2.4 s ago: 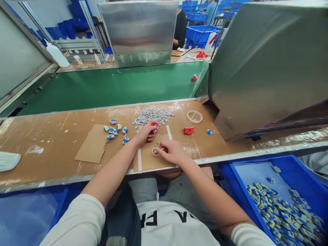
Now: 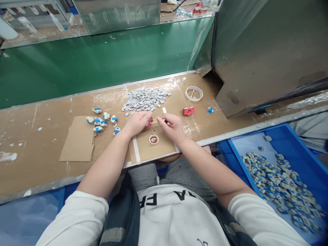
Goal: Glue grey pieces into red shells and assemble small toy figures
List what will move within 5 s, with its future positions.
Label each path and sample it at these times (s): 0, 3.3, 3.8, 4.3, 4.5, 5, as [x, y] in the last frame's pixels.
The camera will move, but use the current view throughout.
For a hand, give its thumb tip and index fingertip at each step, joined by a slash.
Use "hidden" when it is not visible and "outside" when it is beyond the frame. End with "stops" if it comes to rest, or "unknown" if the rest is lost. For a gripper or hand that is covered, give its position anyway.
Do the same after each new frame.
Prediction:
red toy shell: [150, 122] hidden hidden hidden [140, 108] [140, 108]
thin glue applicator stick: [158, 121] [157, 138] stops
small grey plastic piece: hidden [154, 99] [157, 98] [169, 102] [167, 101] [157, 101]
right hand: [157, 118]/[164, 126] [154, 97]/[154, 100] [157, 98]/[158, 99] [165, 99]/[166, 105] [163, 100]/[166, 104] [157, 101]/[155, 101]

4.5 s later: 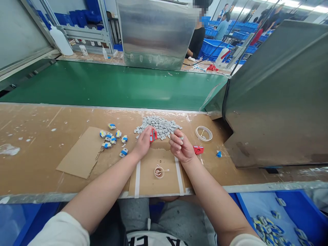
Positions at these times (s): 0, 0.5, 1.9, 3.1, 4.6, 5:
small grey plastic piece: [182, 138] [173, 135] [158, 137] stops
left hand: [150, 127]/[155, 134] [150, 127]/[155, 134] [155, 130]/[155, 136] [157, 141]/[157, 136] [156, 144]/[159, 138] [159, 141]/[160, 135]
right hand: [180, 137]/[180, 139] [173, 135]/[170, 133] [160, 138]/[158, 140] [161, 142]/[159, 142] [161, 143]/[159, 144] [162, 141]/[160, 138]

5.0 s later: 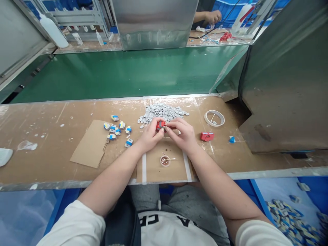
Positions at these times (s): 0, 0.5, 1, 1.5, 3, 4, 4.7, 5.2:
red toy shell: [160, 125] [162, 125] [161, 131] [162, 134] [157, 131] [162, 126] [163, 123] [166, 122]
left hand: [163, 129]/[164, 123] [162, 130]/[164, 122] [162, 137]/[165, 128] [163, 140]/[166, 131] [159, 124]/[160, 122] [162, 133]/[159, 125] [162, 129]/[163, 127] [164, 127]/[163, 126]
right hand: [166, 129]/[164, 127] [165, 131]/[159, 118] [165, 136]/[163, 121] [166, 138]/[164, 124] [161, 129]/[162, 134] [165, 132]/[165, 111] [168, 129]/[161, 117] [165, 129]/[162, 115]

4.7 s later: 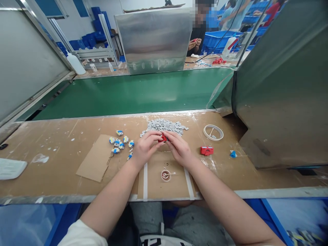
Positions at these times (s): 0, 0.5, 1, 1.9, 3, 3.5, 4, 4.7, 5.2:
red toy shell: [163, 137] [166, 137] [168, 141] [161, 139] [166, 143] stops
thin glue applicator stick: [170, 174] [170, 174] [170, 174] [170, 174] [179, 166] [177, 144] [175, 148] [172, 169] [171, 169]
left hand: [162, 143]/[163, 141] [164, 142]/[164, 141] [167, 145]/[165, 144] [169, 142]/[164, 132] [173, 153]/[172, 141] [172, 153]/[172, 143] stops
right hand: [168, 143]/[162, 132] [166, 143]/[162, 130] [168, 146]/[163, 138] [173, 154]/[176, 156] [180, 161]/[188, 174] [177, 143]/[183, 154] [175, 149]/[183, 156] [170, 168]/[182, 173] [168, 169]/[180, 174]

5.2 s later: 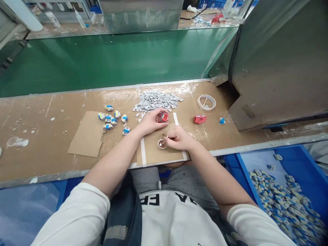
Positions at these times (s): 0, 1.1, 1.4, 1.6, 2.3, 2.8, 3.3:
thin glue applicator stick: [167, 138] [173, 116] [173, 116] [173, 118] [171, 121] [176, 117] [173, 116]
right hand: [164, 139]/[175, 142] [176, 112]/[180, 124] [176, 114]/[183, 124] [175, 116]/[183, 126] [172, 120]/[181, 128] [179, 114]/[185, 128] [175, 113]/[179, 126]

